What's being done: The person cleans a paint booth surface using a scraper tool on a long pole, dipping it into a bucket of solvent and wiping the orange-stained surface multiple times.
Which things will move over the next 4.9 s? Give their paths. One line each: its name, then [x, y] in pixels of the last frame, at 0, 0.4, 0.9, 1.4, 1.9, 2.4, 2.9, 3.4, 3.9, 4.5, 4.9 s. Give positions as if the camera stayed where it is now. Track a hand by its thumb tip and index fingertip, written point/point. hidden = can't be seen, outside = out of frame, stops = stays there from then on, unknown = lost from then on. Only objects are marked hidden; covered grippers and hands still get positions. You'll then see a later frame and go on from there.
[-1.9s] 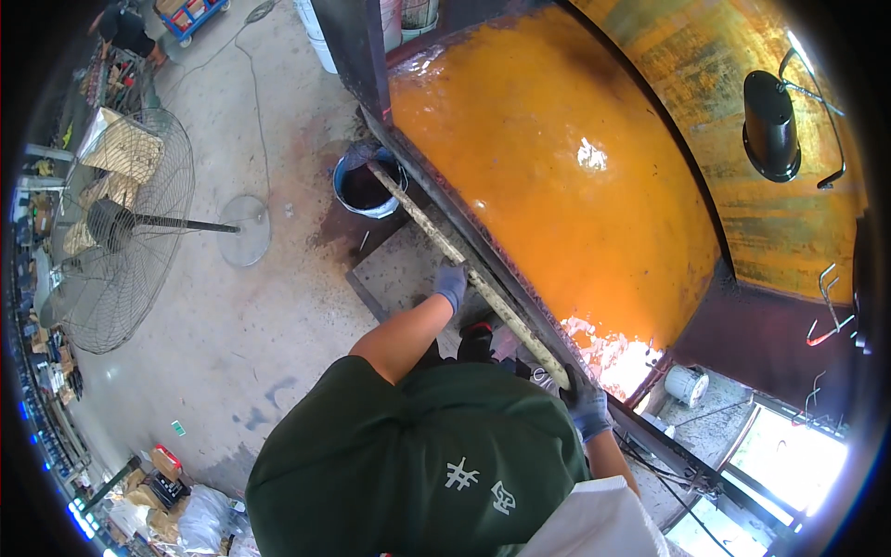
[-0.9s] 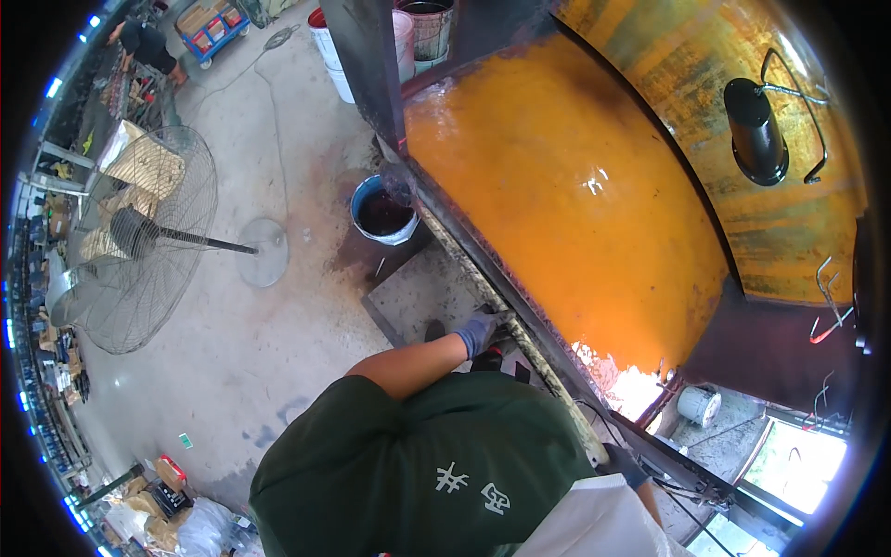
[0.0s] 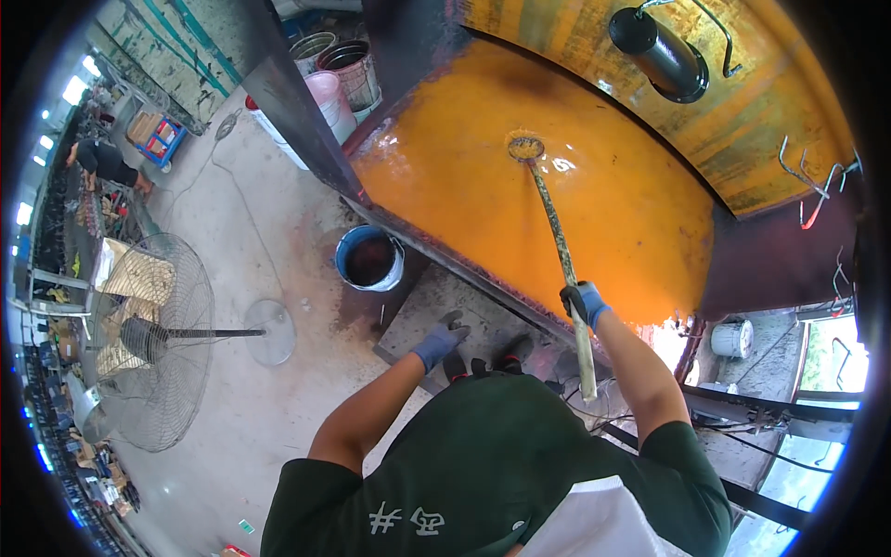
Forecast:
long-handled skimmer scoop: [561, 246] [491, 234] [419, 253] [371, 251] [384, 203] [414, 159] [445, 128] [505, 120] [490, 122] [503, 132] [493, 134]
left hand: [472, 331]/[464, 316] [463, 320]/[461, 311] [394, 413]/[377, 382] [385, 396]/[358, 370] [394, 309]/[378, 283] [421, 237]/[409, 217] [452, 193]/[444, 176] [400, 344]/[386, 343] [436, 470]/[425, 469] [419, 453]/[408, 447] [419, 451]/[407, 446]
right hand: [563, 293]/[567, 298] [473, 256]/[475, 263] [401, 272]/[401, 276] [360, 258]/[361, 262] [380, 195]/[382, 201] [412, 158]/[404, 165] [437, 143]/[441, 148] [496, 134]/[497, 136] [485, 141]/[488, 141] [508, 159]/[512, 157] [498, 155]/[501, 153]

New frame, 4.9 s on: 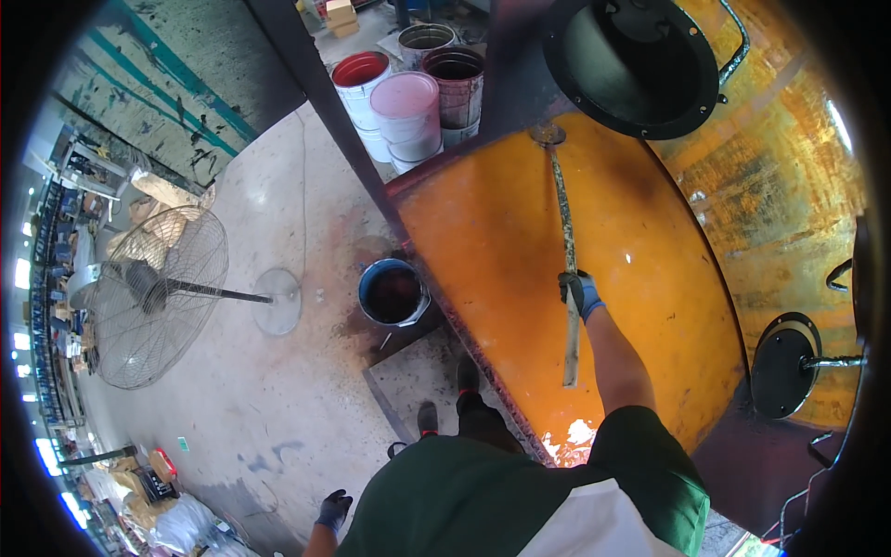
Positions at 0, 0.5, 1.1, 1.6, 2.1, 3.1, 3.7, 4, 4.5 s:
long-handled skimmer scoop: [569, 251] [593, 259] [613, 219] [581, 239] [555, 301] [519, 425] [472, 396] [471, 416] [458, 419]
left hand: [351, 501]/[344, 489] [349, 499]/[342, 485] [348, 512]/[327, 495] [351, 505]/[333, 485] [345, 485]/[333, 469] [485, 442]/[484, 431] [503, 413]/[496, 413] [481, 408]/[483, 405] [474, 426]/[470, 423]
right hand: [563, 277]/[567, 276] [585, 282]/[586, 280] [603, 229]/[603, 232] [572, 261]/[573, 262] [555, 338]/[557, 337] [529, 532]/[541, 510] [529, 514]/[541, 490] [535, 542]/[538, 525] [519, 529]/[529, 513]

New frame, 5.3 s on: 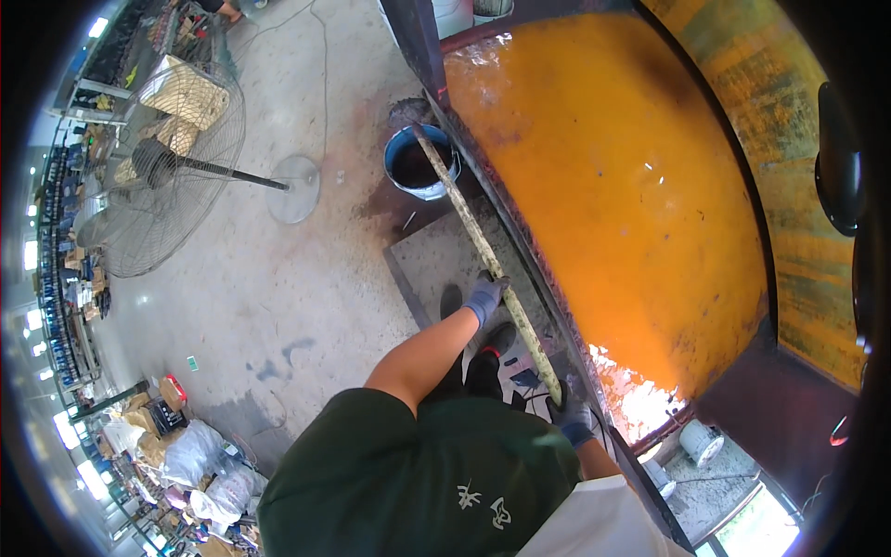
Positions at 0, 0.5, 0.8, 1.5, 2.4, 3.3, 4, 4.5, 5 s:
long-handled skimmer scoop: [487, 255] [492, 246] [485, 272] [487, 294] [477, 271] [514, 262] [521, 240] [494, 230] [486, 225]
left hand: [507, 278]/[502, 275] [515, 276]/[512, 274] [499, 289]/[499, 289] [501, 302]/[496, 299] [499, 285]/[494, 285] [535, 269]/[529, 270] [541, 248]/[545, 250] [524, 248]/[514, 252] [507, 262]/[508, 259]
right hand: [547, 399]/[558, 382] [545, 404]/[557, 390] [539, 405]/[549, 391] [556, 431]/[564, 414] [559, 418]/[564, 399] [586, 440]/[591, 425] [593, 406]/[604, 392] [573, 398]/[586, 384] [573, 389]/[587, 377]

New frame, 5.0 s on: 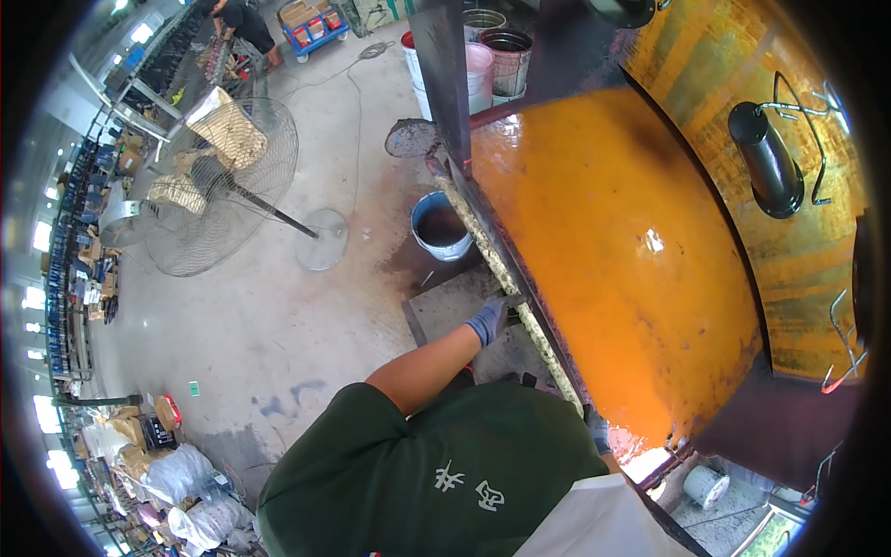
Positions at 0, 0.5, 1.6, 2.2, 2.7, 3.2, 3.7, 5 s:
long-handled skimmer scoop: [501, 272] [493, 244] [509, 229] [507, 226] [506, 224] [523, 221] [508, 216] [516, 270]
left hand: [518, 298]/[519, 298] [532, 288]/[515, 283] [443, 204]/[435, 198] [432, 149]/[423, 144] [430, 184]/[425, 182] [452, 147]/[457, 148] [439, 148]/[441, 143] [404, 167]/[406, 173]
right hand: [574, 418]/[587, 407] [569, 397]/[585, 383] [584, 391]/[589, 387] [585, 410]/[594, 403] [575, 401]/[585, 393] [578, 418]/[586, 410] [581, 407]/[587, 402] [548, 429]/[560, 424]

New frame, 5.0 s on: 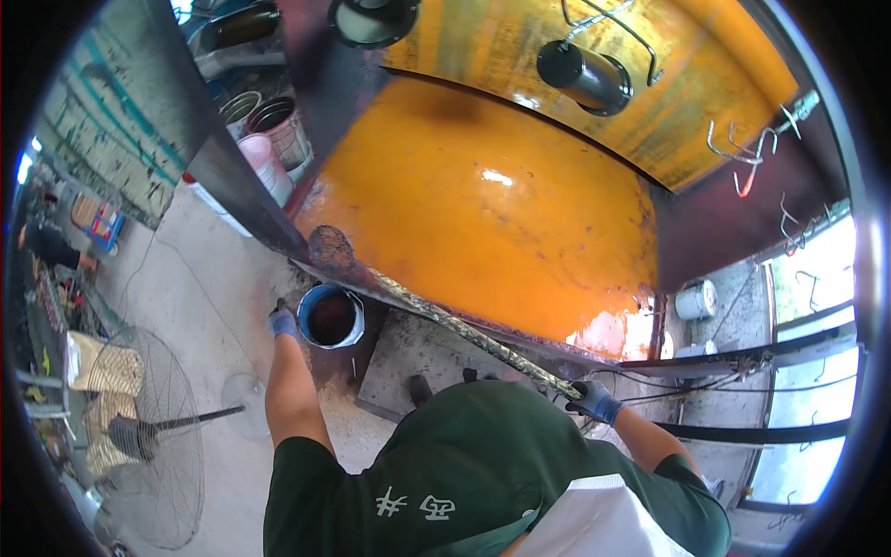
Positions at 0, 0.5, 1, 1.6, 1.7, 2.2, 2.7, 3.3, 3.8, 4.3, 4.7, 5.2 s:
long-handled skimmer scoop: [452, 323] [534, 329] [593, 376] [604, 389] [600, 385] [607, 367] [603, 356] [603, 331] [617, 350] [628, 370] [634, 384] [635, 399]
left hand: [293, 295]/[297, 299] [311, 324]/[313, 330] [319, 340]/[315, 332] [343, 382]/[345, 376] [349, 383]/[345, 374] [375, 393]/[369, 384] [377, 398]/[372, 393] [369, 407]/[361, 399] [378, 399]/[369, 390] [387, 388]/[378, 378] [389, 381]/[381, 371] [391, 378]/[384, 367]
right hand: [569, 411]/[573, 400] [559, 441]/[565, 436] [561, 444]/[566, 445] [574, 431]/[577, 436] [570, 436]/[573, 439] [585, 442]/[585, 446] [594, 403]/[595, 405] [595, 363]/[591, 365] [608, 364]/[602, 364] [614, 389]/[611, 391] [613, 424]/[611, 427] [614, 438]/[617, 440]

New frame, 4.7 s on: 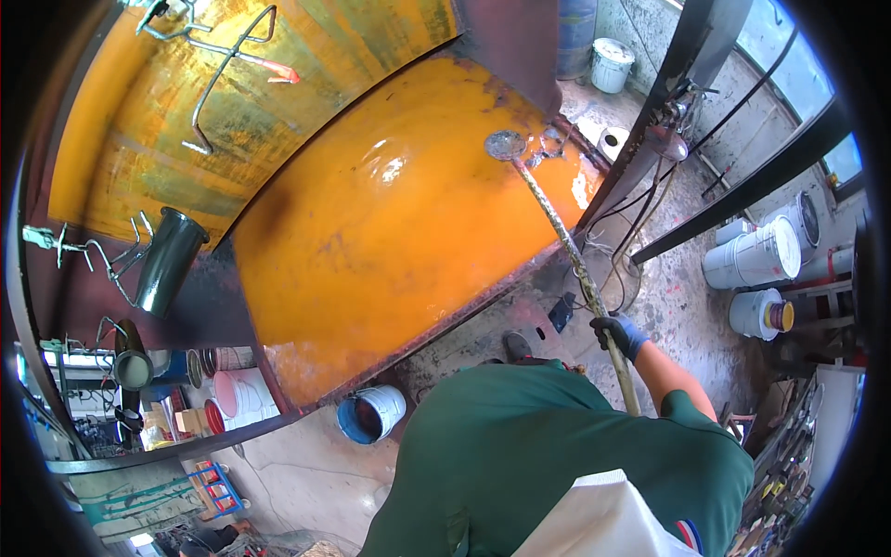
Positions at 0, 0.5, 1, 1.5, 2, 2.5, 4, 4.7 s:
long-handled skimmer scoop: [578, 265] [609, 257] [591, 281] [567, 302] [585, 305] [588, 293] [537, 177] [494, 191]
left hand: [415, 450]/[408, 446] [413, 446]/[406, 442] [413, 446]/[406, 442] [410, 445]/[402, 440] [409, 442]/[401, 436] [409, 437]/[401, 431] [409, 428]/[399, 423] [393, 405]/[380, 394]
right hand: [595, 323]/[599, 325] [626, 313]/[633, 308] [618, 359]/[623, 357] [596, 374]/[593, 377] [595, 352]/[591, 356] [593, 340]/[595, 343] [528, 185]/[533, 191] [479, 201]/[481, 207]

